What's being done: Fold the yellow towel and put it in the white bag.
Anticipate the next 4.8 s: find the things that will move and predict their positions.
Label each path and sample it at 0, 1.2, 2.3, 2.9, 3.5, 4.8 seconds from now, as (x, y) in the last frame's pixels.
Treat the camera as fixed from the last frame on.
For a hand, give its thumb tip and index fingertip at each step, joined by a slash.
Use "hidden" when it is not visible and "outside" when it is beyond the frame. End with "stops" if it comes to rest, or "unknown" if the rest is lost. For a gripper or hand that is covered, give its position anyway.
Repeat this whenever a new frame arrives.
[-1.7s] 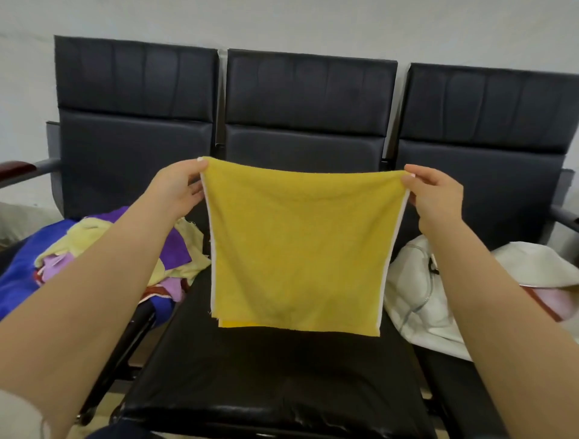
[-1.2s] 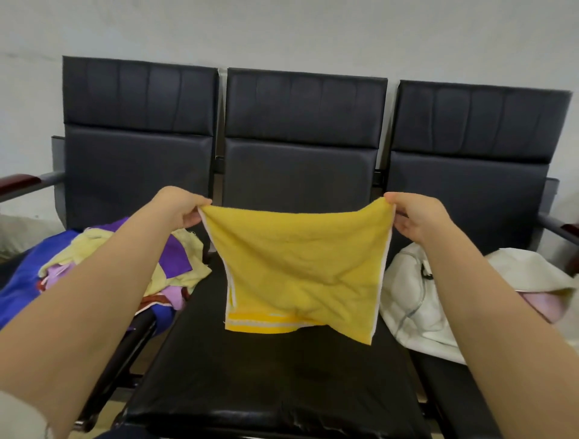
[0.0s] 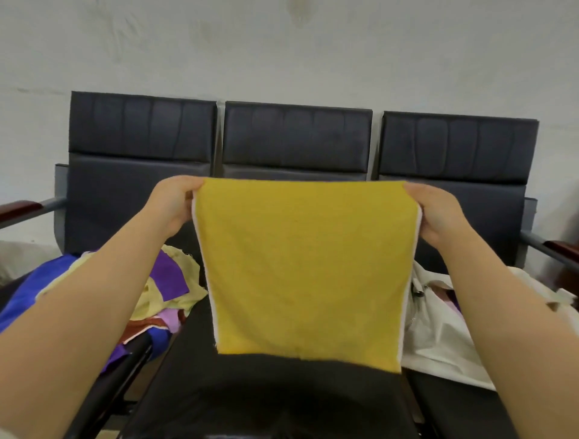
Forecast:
bright yellow towel with white trim: (306, 270) (318, 294) (316, 296) (297, 265) (305, 284) (284, 362)
left hand: (203, 183)/(212, 181) (276, 231)/(277, 223) (279, 225)/(263, 215) (278, 205)/(261, 208) (269, 201)/(272, 197) (245, 379)/(236, 396)
right hand: (401, 190)/(395, 185) (336, 182)/(330, 182) (347, 190)/(341, 191) (354, 203)/(349, 200) (337, 204)/(341, 195) (327, 375)/(327, 383)

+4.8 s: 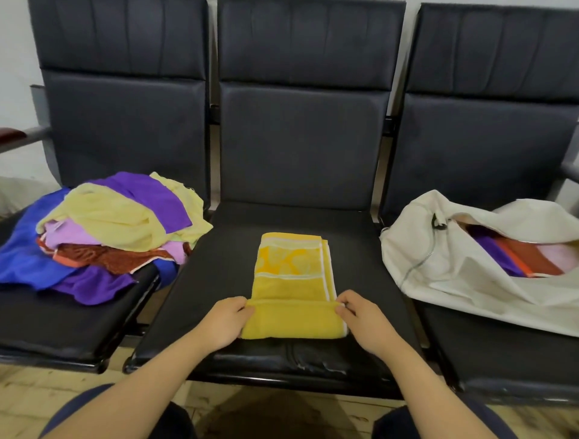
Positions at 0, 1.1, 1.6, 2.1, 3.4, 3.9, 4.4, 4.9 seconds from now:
bright yellow towel with white trim: (292, 291) (293, 298) (293, 296) (291, 300) (291, 304) (292, 301) (328, 276) (483, 226)
left hand: (253, 306)/(244, 321) (257, 295)/(255, 305) (267, 304)/(265, 303) (251, 299)/(253, 295) (265, 278)/(250, 293) (273, 275)/(254, 287) (334, 227)/(321, 233) (473, 185)/(474, 195)
right hand: (336, 304)/(335, 311) (334, 306)/(341, 317) (326, 306)/(323, 303) (328, 303)/(329, 300) (323, 288)/(331, 297) (323, 296)/(302, 290) (327, 252)/(325, 256) (503, 199)/(479, 213)

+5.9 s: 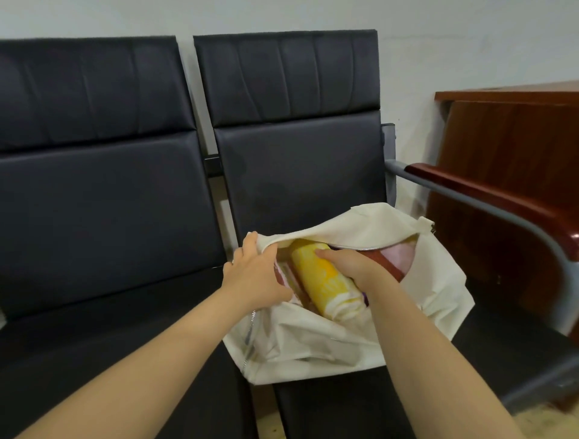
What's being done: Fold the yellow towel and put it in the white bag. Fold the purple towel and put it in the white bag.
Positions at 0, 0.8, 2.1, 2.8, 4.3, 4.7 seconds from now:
bright yellow towel with white trim: (324, 281) (308, 258) hidden hidden hidden (289, 291)
purple towel: outside outside outside outside (46, 340) (64, 333)
white zippered bag: (348, 299) (350, 296) (308, 317) stops
left hand: (292, 289)/(278, 242) (292, 279)/(287, 249) outside outside outside outside
right hand: (314, 244)/(323, 250) (278, 270)/(276, 266) outside outside (73, 239)/(83, 237) outside

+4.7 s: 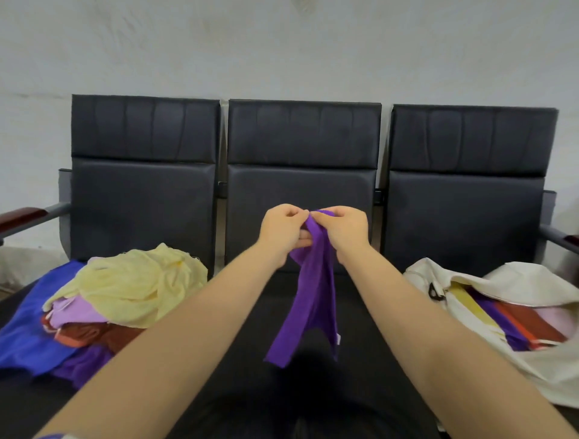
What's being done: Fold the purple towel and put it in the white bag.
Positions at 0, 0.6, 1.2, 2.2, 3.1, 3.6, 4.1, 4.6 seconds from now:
purple towel: (312, 285) (315, 288) (304, 271) (308, 291) (297, 379) (298, 376) (302, 379) (308, 358)
left hand: (304, 212)/(309, 216) (296, 249)/(296, 230) (267, 218)/(272, 216) (268, 287)/(274, 282) (259, 391)/(256, 403) (258, 377)/(259, 384) (283, 430)/(280, 409) (270, 309)/(268, 307)
right hand: (313, 212)/(314, 214) (326, 217)/(326, 200) (353, 224)/(348, 218) (349, 297)/(347, 293) (346, 395)/(341, 398) (342, 379)/(337, 380) (328, 424)/(325, 410) (336, 316)/(334, 313)

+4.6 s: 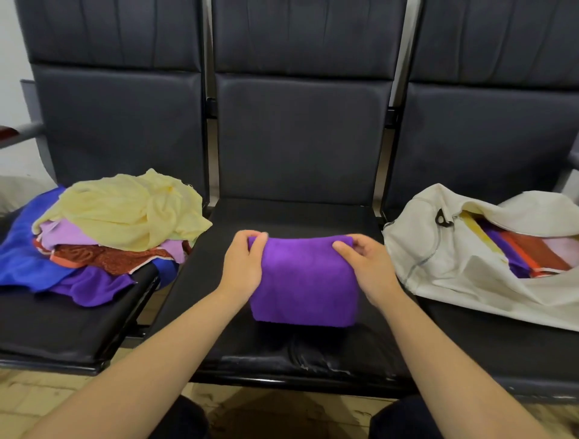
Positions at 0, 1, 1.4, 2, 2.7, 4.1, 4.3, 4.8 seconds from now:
purple towel: (303, 281) (307, 303) (307, 303) (305, 297) (312, 302) (340, 276) (362, 261) (555, 256)
white zippered bag: (493, 258) (493, 258) (493, 258) (493, 258) (493, 258) (493, 258) (493, 258) (487, 268)
left hand: (264, 233)/(262, 231) (269, 304)/(268, 311) (268, 297)/(266, 304) (268, 310)/(275, 302) (283, 311)/(288, 300) (326, 244)/(322, 229) (367, 215)/(363, 201) (479, 201)/(481, 206)
right hand: (335, 241)/(333, 238) (352, 323)/(350, 322) (345, 316)/(349, 315) (339, 311)/(332, 307) (330, 322)/(332, 309) (333, 263)/(342, 244) (360, 245)/(356, 245) (550, 229)/(542, 232)

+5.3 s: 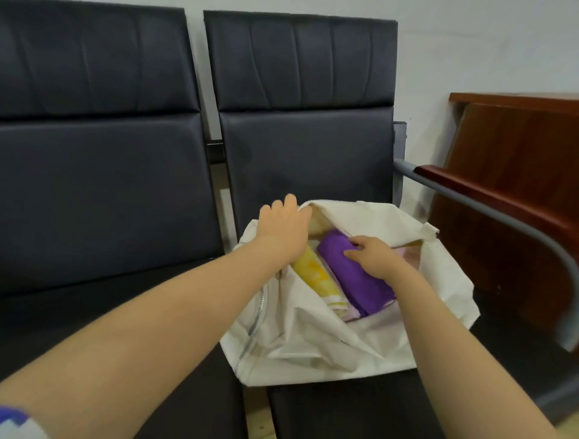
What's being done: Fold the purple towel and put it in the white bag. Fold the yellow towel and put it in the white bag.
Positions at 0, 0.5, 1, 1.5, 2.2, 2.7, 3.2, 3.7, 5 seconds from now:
purple towel: (355, 274) (333, 271) (343, 279) (343, 279) (343, 279) (343, 279) (343, 279) (343, 279) hidden
pale yellow towel: outside outside outside outside outside outside (94, 336) (96, 398) (46, 292)
white zippered bag: (348, 299) (350, 298) (330, 277) stops
left hand: (294, 226)/(302, 207) (295, 230)/(303, 214) (251, 258)/(257, 239) outside outside unknown
right hand: (346, 251)/(348, 242) (338, 245)/(343, 246) (260, 247)/(260, 244) outside outside outside outside (120, 388)/(152, 393) (51, 159)/(104, 155)

